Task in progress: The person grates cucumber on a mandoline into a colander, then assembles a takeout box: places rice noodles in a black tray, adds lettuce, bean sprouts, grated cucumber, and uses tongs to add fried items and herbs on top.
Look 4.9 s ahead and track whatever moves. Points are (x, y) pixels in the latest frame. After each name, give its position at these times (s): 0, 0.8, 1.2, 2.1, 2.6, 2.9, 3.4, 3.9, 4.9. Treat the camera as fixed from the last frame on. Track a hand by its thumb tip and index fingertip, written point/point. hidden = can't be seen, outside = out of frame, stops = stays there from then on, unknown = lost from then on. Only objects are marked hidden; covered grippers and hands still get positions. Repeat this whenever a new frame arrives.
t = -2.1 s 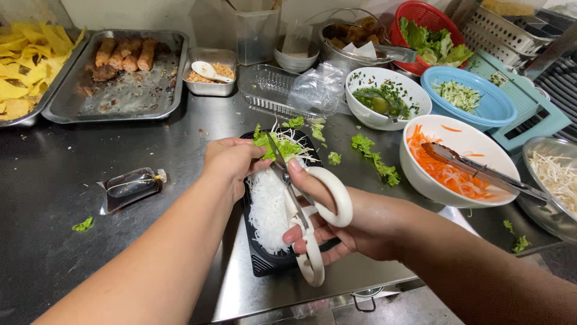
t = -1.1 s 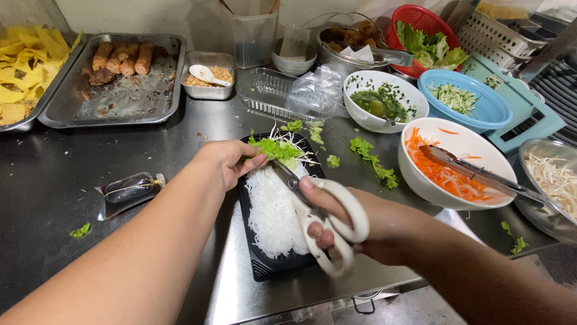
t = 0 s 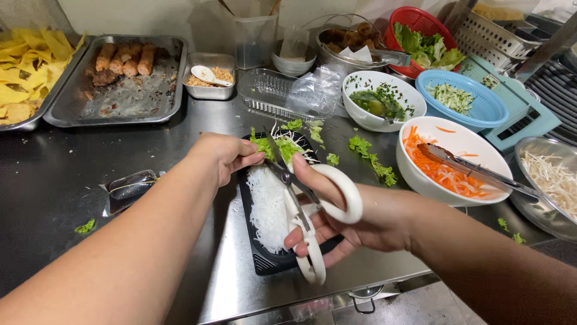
white-handled kitchen scissors: (305, 202) (300, 206) (306, 210) hidden hidden hidden (254, 13) stops
black takeout tray with rice noodles: (283, 204) (283, 204) (283, 204) (290, 190) (268, 183) (268, 170) (460, 142) (511, 139) (462, 109)
bunch of green lettuce: (275, 149) (282, 149) (280, 150) (283, 154) (279, 147) (283, 132) (413, 89) (427, 85) (409, 67)
short dark metal tongs: (475, 170) (475, 170) (475, 170) (475, 170) (475, 170) (475, 170) (498, 179) (475, 136) (477, 108)
left hand: (256, 145)/(255, 144) (261, 149)/(258, 148) (256, 153)/(256, 152) (271, 187)/(259, 202) (265, 177)/(262, 174) (255, 169)/(287, 174) (378, 119)/(410, 123) (405, 95)/(430, 106) (396, 68)/(417, 79)
right hand: (301, 161)/(290, 218) (295, 169)/(285, 220) (288, 177)/(292, 208) (296, 12)/(305, 14) (314, 28)/(322, 26) (476, 126)/(484, 114) (495, 189)/(487, 167) (530, 151)/(542, 169) (493, 112)/(503, 123)

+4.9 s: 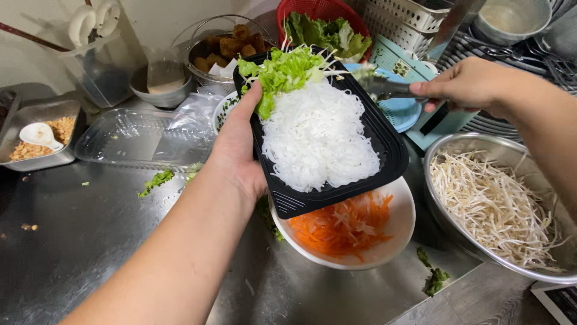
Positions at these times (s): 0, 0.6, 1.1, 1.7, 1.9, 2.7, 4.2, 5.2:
black takeout tray with rice noodles: (317, 134) (327, 129) (335, 117) (369, 138) (374, 142) (372, 158) (184, 268) (130, 215)
bunch of green lettuce: (279, 74) (292, 73) (301, 69) (327, 83) (328, 85) (318, 92) (153, 188) (149, 149)
short dark metal tongs: (401, 89) (400, 100) (419, 68) (436, 44) (440, 58) (432, 75) (398, 103) (347, 105)
long stainless steel tongs: (264, 63) (264, 63) (264, 63) (264, 63) (264, 63) (264, 63) (264, 63) (247, 25)
portion of shredded cucumber: (362, 72) (374, 64) (385, 56) (344, 68) (351, 71) (341, 76) (182, 160) (172, 127)
left hand: (260, 81)/(295, 86) (270, 78)/(303, 82) (285, 67)/(318, 75) (319, 79)/(356, 94) (321, 78)/(360, 93) (310, 85)/(353, 100) (108, 209)/(184, 192) (106, 157)/(192, 147)
right hand: (408, 97)/(424, 105) (397, 116)/(415, 104) (437, 78)/(444, 87) (440, 69)/(459, 47) (446, 86)/(462, 59) (445, 89)/(460, 67) (359, 93)/(401, 67) (255, 21)/(275, 23)

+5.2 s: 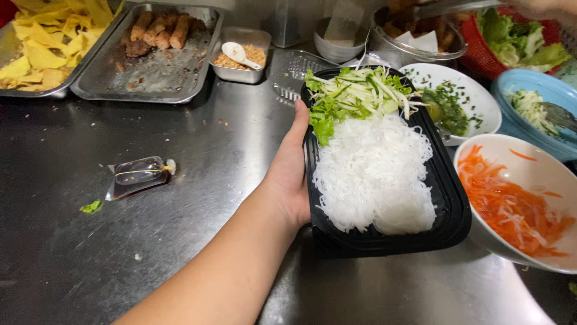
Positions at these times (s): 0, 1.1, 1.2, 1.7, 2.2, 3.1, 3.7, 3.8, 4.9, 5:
black takeout tray with rice noodles: (380, 162) (363, 146) (359, 140) (344, 118) (325, 121) (361, 106) (348, 101) (349, 101) (358, 96) (362, 95)
bunch of green lettuce: (335, 104) (324, 89) (323, 84) (307, 68) (300, 76) (336, 56) (325, 47) (324, 45) (331, 45) (334, 45)
long stainless steel tongs: (460, 7) (507, 52) (499, 53) (513, 51) (471, 111) outside (481, 36) (484, 38) (461, 32) (460, 35)
portion of shredded cucumber: (368, 90) (353, 78) (353, 73) (337, 55) (324, 65) (361, 48) (350, 40) (349, 37) (355, 37) (359, 37)
golden breaded fried roll: hidden hidden hidden hidden (364, 96) (392, 94) (381, 94) (380, 93) (387, 91) (391, 90)
left hand: (301, 99)/(370, 115) (292, 86)/(352, 100) (290, 79)/(348, 93) (277, 63)/(329, 73) (276, 74)/(324, 86) (309, 56)/(355, 71) (296, 44)/(345, 63) (295, 42)/(345, 61) (304, 38)/(350, 57) (307, 37)/(353, 56)
right hand: (461, 4)/(479, 12) (539, 48)/(543, 61) (526, 55)/(536, 68) (513, 63)/(550, 48) (539, 140)/(532, 131) outside/(570, 98) (494, 57)/(505, 98) (499, 61)/(503, 94) (468, 59)/(517, 60) (468, 58)/(516, 63)

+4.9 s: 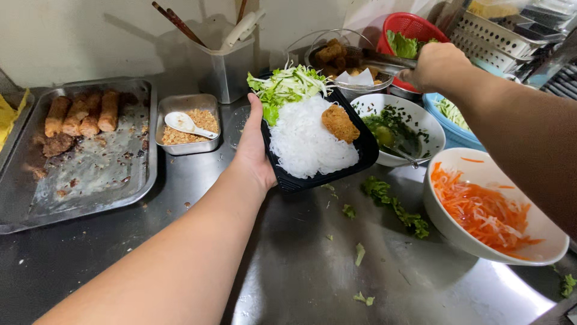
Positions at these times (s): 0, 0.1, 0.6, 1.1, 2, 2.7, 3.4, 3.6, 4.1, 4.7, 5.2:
black takeout tray with rice noodles: (316, 132) (318, 130) (310, 124) (280, 138) (336, 159) outside hidden hidden hidden hidden hidden
bunch of green lettuce: (278, 92) (280, 91) (274, 87) (248, 99) (310, 105) outside hidden hidden hidden hidden hidden
long stainless steel tongs: (383, 61) (383, 63) (410, 48) (369, 89) (525, 70) hidden hidden hidden hidden hidden hidden
portion of shredded cucumber: (298, 81) (302, 81) (294, 76) (267, 90) (335, 95) outside hidden hidden hidden hidden hidden
golden breaded fried roll: (340, 123) (343, 121) (337, 111) (308, 129) (367, 158) outside hidden hidden hidden hidden hidden
darker brown fried roll: hidden hidden (371, 47) (313, 115) (373, 126) outside hidden hidden hidden hidden hidden
left hand: (252, 91)/(297, 98) (254, 90)/(299, 97) (248, 88)/(297, 95) (223, 105)/(270, 109) (274, 112)/(329, 123) outside unknown
right hand: (392, 78)/(427, 72) (392, 77)/(427, 75) (431, 66)/(448, 74) (417, 79)/(429, 92) outside/(541, 115) unknown

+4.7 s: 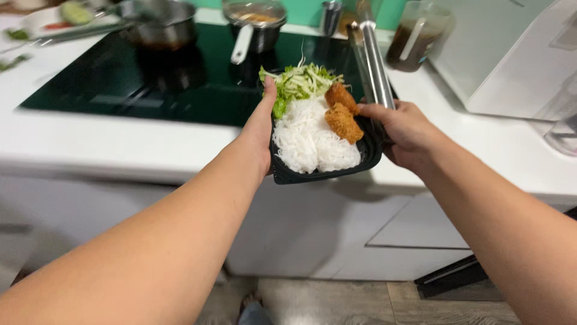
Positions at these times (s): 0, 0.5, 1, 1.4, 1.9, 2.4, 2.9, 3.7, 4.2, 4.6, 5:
black takeout tray with rice noodles: (323, 128) (337, 103) (325, 81) stops
bunch of green lettuce: (288, 88) (324, 64) (326, 43) stops
long stainless steel tongs: (372, 70) (395, 80) (377, 54) (379, 19) (336, 68) (348, 78) (357, 62) (351, 71) (356, 64) (368, 60) (373, 47)
portion of shredded cucumber: (307, 80) (341, 72) (335, 53) stops
golden breaded fried roll: (343, 124) (350, 103) (341, 79) stops
darker brown fried roll: (342, 97) (354, 85) (348, 65) stops
mesh strainer with white handle: (254, 16) (254, 16) (253, 18) outside (303, 21) (308, 26) (313, 26) (299, 17) (307, 13) outside outside
pile of fried tofu strips: (257, 17) (257, 17) (256, 23) outside (302, 31) (312, 47) (317, 62) (314, 65) (314, 74) stops
left hand: (271, 78)/(311, 100) (328, 63)/(313, 89) (252, 55)/(253, 74) (273, 50)/(270, 66) (298, 94)/(293, 105) (297, 108)/(291, 121) (293, 114)/(285, 124) (277, 107)/(270, 118) (282, 108)/(275, 120) (268, 63)/(266, 79) (247, 25)/(254, 33)
right hand: (363, 108)/(360, 108) (380, 114)/(383, 113) (377, 72)/(382, 88) (387, 39)/(388, 61) (348, 93)/(356, 85) (365, 101)/(373, 94) (368, 84)/(379, 76) (370, 92)/(381, 85) (371, 75)/(383, 78) (383, 69)/(391, 81) (385, 51)/(378, 74)

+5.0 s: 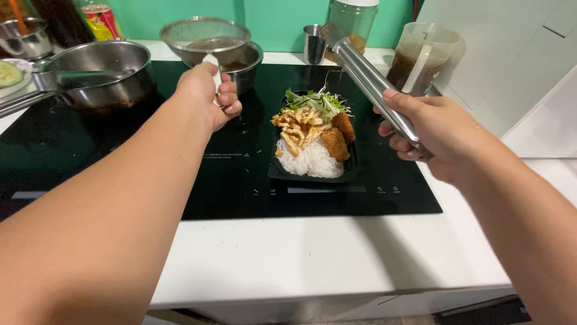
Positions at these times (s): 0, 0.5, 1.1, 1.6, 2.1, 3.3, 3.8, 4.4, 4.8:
black takeout tray with rice noodles: (314, 141) (314, 141) (314, 141) (318, 133) (320, 135) (184, 224) hidden hidden hidden
bunch of green lettuce: (305, 102) (305, 102) (305, 102) (288, 91) (296, 93) (47, 218) hidden hidden hidden
long stainless steel tongs: (371, 86) (294, 50) (238, 62) (346, 32) (373, 80) (207, 85) hidden hidden hidden
portion of shredded cucumber: (323, 103) hidden hidden (318, 97) (316, 97) (88, 171) hidden hidden hidden
golden breaded fried roll: (334, 144) (334, 144) (335, 139) (335, 136) (334, 133) (235, 220) hidden hidden hidden
darker brown fried roll: (343, 126) (343, 126) (340, 121) (338, 117) (337, 114) (204, 190) hidden hidden hidden
mesh strainer with white handle: (206, 41) (220, 48) (219, 43) (219, 43) (219, 43) (219, 43) hidden hidden hidden
pile of fried tofu strips: (300, 127) (300, 127) (300, 127) (311, 125) (305, 123) (133, 221) hidden hidden hidden
left hand: (216, 64)/(225, 74) (217, 73)/(240, 98) (283, 149)/(284, 157) (297, 140)/(296, 155) (282, 129)/(289, 138) (26, 225)/(112, 177) unknown
right hand: (388, 93)/(380, 116) (297, 55)/(298, 68) (220, 59)/(240, 67) (344, 53)/(344, 66) (368, 108)/(355, 121) (208, 99)/(199, 131) unknown

